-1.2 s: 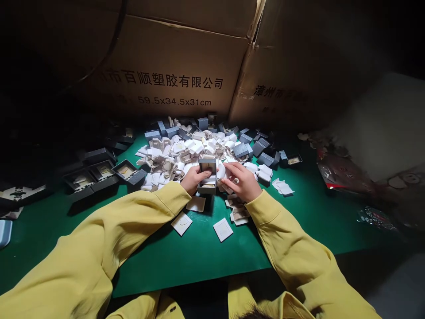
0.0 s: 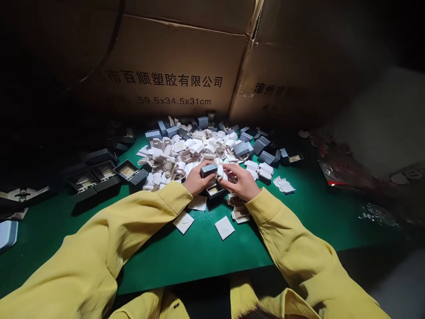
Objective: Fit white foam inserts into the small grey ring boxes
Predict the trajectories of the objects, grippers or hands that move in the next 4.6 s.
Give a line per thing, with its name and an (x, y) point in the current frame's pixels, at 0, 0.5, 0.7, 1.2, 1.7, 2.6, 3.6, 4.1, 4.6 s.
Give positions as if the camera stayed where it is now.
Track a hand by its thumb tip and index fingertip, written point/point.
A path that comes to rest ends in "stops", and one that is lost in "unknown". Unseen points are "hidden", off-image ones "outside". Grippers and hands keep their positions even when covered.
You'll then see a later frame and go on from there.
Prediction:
small grey ring box: (212, 180) (211, 176) (211, 175) (211, 174) (211, 174) (209, 171) (204, 171) (205, 171) (210, 172)
white folded foam insert: (221, 172) (229, 164) (224, 166) (219, 170) (217, 171) (216, 170) (212, 173) (213, 173) (219, 177)
left hand: (217, 174)/(217, 168) (219, 172)/(214, 167) (219, 174)/(213, 169) (217, 177)/(213, 170) (217, 177)/(213, 169) (216, 174)/(212, 168) (207, 164)/(207, 164) (210, 166)/(206, 165) (220, 176)/(214, 169)
right hand: (221, 180)/(219, 167) (228, 171)/(229, 158) (223, 176)/(224, 162) (218, 179)/(219, 164) (217, 181)/(217, 166) (217, 183)/(218, 170) (215, 184)/(214, 176) (215, 184)/(215, 177) (213, 184)/(215, 173)

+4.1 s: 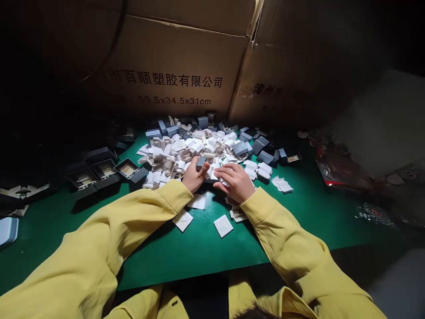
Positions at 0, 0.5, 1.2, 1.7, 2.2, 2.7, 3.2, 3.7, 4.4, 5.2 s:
white folded foam insert: (212, 172) (218, 175) (217, 175) (216, 177) (216, 177) (215, 175) (214, 173) (218, 179) (218, 179) (209, 174)
left hand: (209, 164)/(206, 164) (218, 175)/(213, 168) (216, 169)/(212, 161) (212, 171)/(211, 161) (213, 168)/(209, 161) (211, 172)/(209, 161) (211, 167)/(208, 161) (217, 170)/(214, 163) (218, 171)/(214, 163) (206, 160)/(205, 164)
right hand: (214, 183)/(213, 176) (212, 182)/(214, 172) (215, 180)/(214, 173) (212, 183)/(211, 175) (213, 181)/(214, 174) (213, 180)/(215, 173) (213, 179)/(215, 172) (213, 183)/(209, 177) (213, 182)/(210, 178) (208, 186)/(204, 175)

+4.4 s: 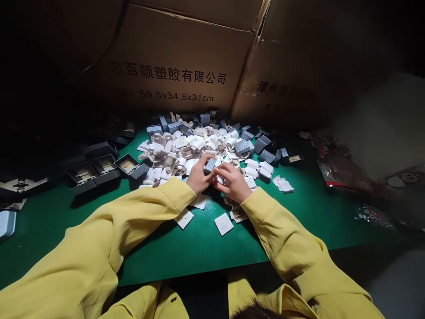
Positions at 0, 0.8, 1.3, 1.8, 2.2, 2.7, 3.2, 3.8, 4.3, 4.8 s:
small grey ring box: (211, 167) (203, 166) (202, 166) (204, 169) (204, 169) (206, 171) (216, 162) (229, 177) (225, 166) (221, 167)
white folded foam insert: (220, 177) (211, 171) (209, 171) (208, 171) (208, 171) (211, 173) (219, 169) hidden hidden hidden
left hand: (220, 169)/(215, 161) (208, 158)/(206, 162) (207, 157)/(211, 164) (201, 153)/(209, 161) (202, 153)/(210, 160) (208, 157)/(212, 160) (216, 165)/(214, 153) (221, 181)/(228, 170) (223, 180)/(222, 161) (221, 173)/(218, 162)
right hand: (214, 180)/(211, 176) (209, 184)/(205, 173) (210, 184)/(205, 178) (218, 178)/(209, 175) (218, 178)/(211, 177) (219, 179)/(211, 178) (227, 174)/(219, 165) (227, 177)/(226, 171) (226, 171)/(226, 167) (220, 172)/(226, 165)

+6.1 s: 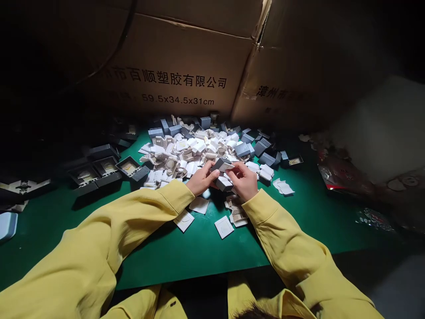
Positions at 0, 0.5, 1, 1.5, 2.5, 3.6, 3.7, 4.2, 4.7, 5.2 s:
small grey ring box: (222, 174) (224, 174) (224, 175) (224, 181) (232, 175) (240, 160) (250, 153) (249, 145) (246, 140) (247, 136)
white folded foam insert: (224, 180) (225, 181) (225, 183) (224, 191) hidden hidden hidden hidden hidden hidden
left hand: (221, 171)/(219, 169) (220, 171)/(220, 173) (221, 173)/(222, 169) (222, 179)/(222, 176) (220, 185)/(235, 173) (236, 167)/(242, 155) (247, 162)/(253, 151) (253, 149)/(253, 139) (245, 144)/(248, 136) (251, 138)/(245, 126)
right hand: (227, 170)/(229, 170) (229, 170)/(230, 169) (232, 169)/(229, 172) (229, 174)/(232, 174) (224, 179)/(228, 181) (233, 168)/(233, 161) (243, 163)/(242, 157) (252, 161)/(252, 160) (245, 162)/(250, 152) (242, 167)/(241, 163)

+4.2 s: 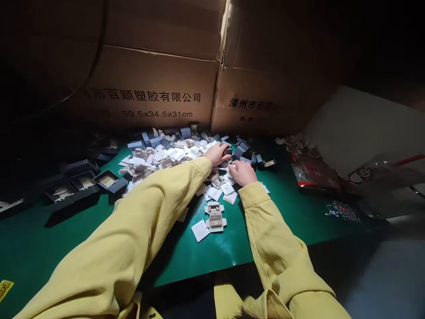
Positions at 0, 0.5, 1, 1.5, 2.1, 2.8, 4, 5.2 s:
small grey ring box: (227, 152) (223, 148) (224, 144) hidden hidden hidden hidden hidden
small grey ring box: hidden hidden hidden hidden (115, 155) (181, 178) (175, 173) (178, 174)
left hand: (231, 155)/(230, 146) (222, 152)/(224, 143) (227, 146)/(222, 135) (140, 146)/(137, 142) (122, 157)/(122, 148) (163, 155)/(173, 168) (175, 165)/(181, 165) (178, 166)/(183, 165)
right hand: (229, 166)/(231, 166) (223, 168)/(228, 158) (221, 173)/(221, 169) (214, 178)/(216, 172) (215, 178)/(216, 172) (207, 176)/(201, 175) (188, 190)/(190, 187) (191, 179)/(186, 173)

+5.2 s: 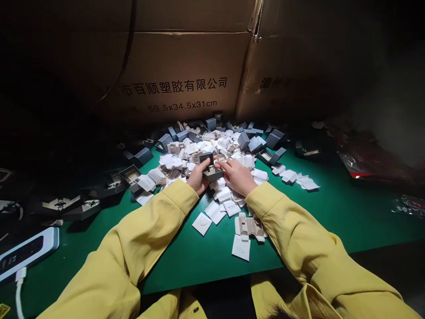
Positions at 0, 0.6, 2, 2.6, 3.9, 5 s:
small grey ring box: (211, 167) (209, 167) (207, 167) (220, 174) stops
white square foam insert: hidden hidden (240, 157) (231, 163) (223, 177) hidden
left hand: (211, 158)/(215, 157) (210, 159)/(215, 158) (209, 159)/(217, 161) (215, 162)/(226, 162) (219, 164)/(227, 163) (218, 164)/(225, 164)
right hand: (224, 172)/(217, 165) (228, 164)/(228, 159) (243, 154)/(244, 149) (235, 161)/(233, 157) (228, 183)/(220, 186) (221, 177)/(224, 179)

